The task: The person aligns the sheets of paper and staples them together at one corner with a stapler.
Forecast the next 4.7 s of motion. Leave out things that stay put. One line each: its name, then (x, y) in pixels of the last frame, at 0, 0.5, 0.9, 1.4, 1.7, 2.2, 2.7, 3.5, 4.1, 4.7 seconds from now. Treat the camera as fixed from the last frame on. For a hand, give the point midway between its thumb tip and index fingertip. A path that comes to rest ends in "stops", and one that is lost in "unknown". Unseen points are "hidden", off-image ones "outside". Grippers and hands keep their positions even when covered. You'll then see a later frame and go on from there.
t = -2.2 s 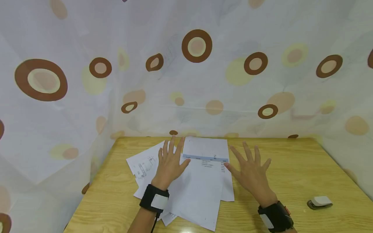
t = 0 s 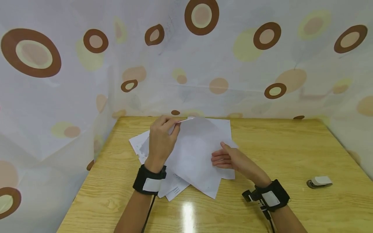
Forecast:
white sheet with a short printed list and blank back: (199, 154) (195, 145) (215, 146) (224, 146) (224, 147) (220, 148) (224, 167) (225, 182) (228, 192) (229, 196)
left hand: (185, 122) (204, 140) (226, 173) (205, 131) (202, 135) (200, 136) (203, 154) (200, 175) (202, 184) (197, 170)
right hand: (220, 148) (232, 136) (241, 130) (239, 132) (240, 133) (243, 140) (250, 156) (247, 171) (249, 180) (258, 171)

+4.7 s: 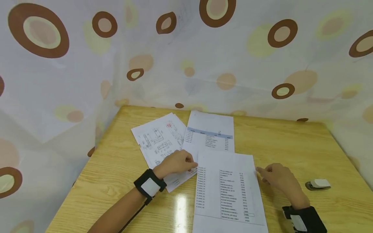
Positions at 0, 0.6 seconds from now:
left hand: (199, 165) (191, 133)
right hand: (259, 170) (247, 143)

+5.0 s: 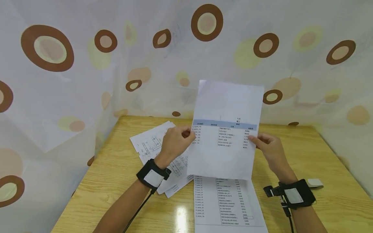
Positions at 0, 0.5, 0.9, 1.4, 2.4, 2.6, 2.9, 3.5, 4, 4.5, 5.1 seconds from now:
white sheet with a blue header band: (225, 129) (225, 147) (224, 154) (226, 163) (227, 180) (227, 181) (227, 183) (225, 187) stops
white sheet with a technical drawing: (159, 149) (159, 149) (159, 149) (159, 149) (159, 149) (159, 149) (159, 149) (159, 149) (159, 149) (165, 154) (167, 155)
left hand: (198, 134) (197, 148) (197, 154) (199, 164) (201, 177) (201, 179) (201, 182) (199, 183) (186, 166) (152, 141) (146, 137)
right hand: (250, 136) (250, 149) (249, 156) (250, 165) (251, 180) (250, 181) (250, 182) (249, 187) (251, 187) (253, 188) (253, 185)

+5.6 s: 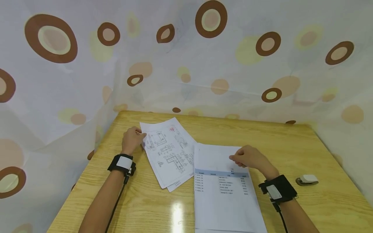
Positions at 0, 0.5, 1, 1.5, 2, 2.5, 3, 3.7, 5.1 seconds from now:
white sheet with a technical drawing: (169, 150) (168, 150) (168, 145) (168, 142) (172, 141) (174, 142) (177, 136) (183, 130) (205, 139)
left hand: (149, 132) (152, 139) (153, 130) (157, 126) (162, 126) (166, 128) (163, 126) (163, 121) (182, 134)
right hand: (235, 159) (210, 151) (204, 141) (202, 130) (200, 126) (198, 130) (201, 132) (207, 132) (233, 137)

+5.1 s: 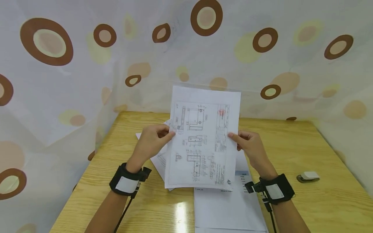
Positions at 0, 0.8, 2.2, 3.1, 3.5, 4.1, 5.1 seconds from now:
white sheet with a technical drawing: (202, 138) (219, 160) (227, 180) (225, 182) stops
white sheet with a long gray-striped table: (159, 157) (159, 157) (159, 157) (159, 157) (173, 151) stops
left hand: (179, 134) (195, 154) (205, 168) (192, 161) (162, 141) (154, 141) (155, 140)
right hand: (231, 136) (243, 150) (251, 167) (253, 166) (232, 153) (203, 141) (197, 139)

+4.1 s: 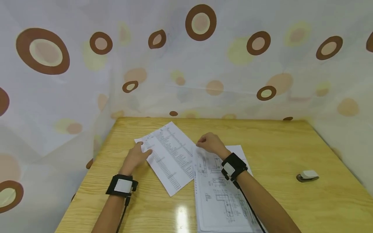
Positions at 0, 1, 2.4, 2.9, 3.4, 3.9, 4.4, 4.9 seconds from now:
white sheet with a long gray-striped table: (169, 155) (172, 155) (163, 135) (167, 131) (173, 130) (187, 135) (201, 148) (210, 158)
left hand: (152, 145) (153, 144) (145, 129) (146, 128) (150, 124) (163, 127) (177, 135) (188, 145)
right hand: (201, 143) (196, 141) (190, 133) (196, 132) (202, 134) (215, 139) (225, 146) (233, 153)

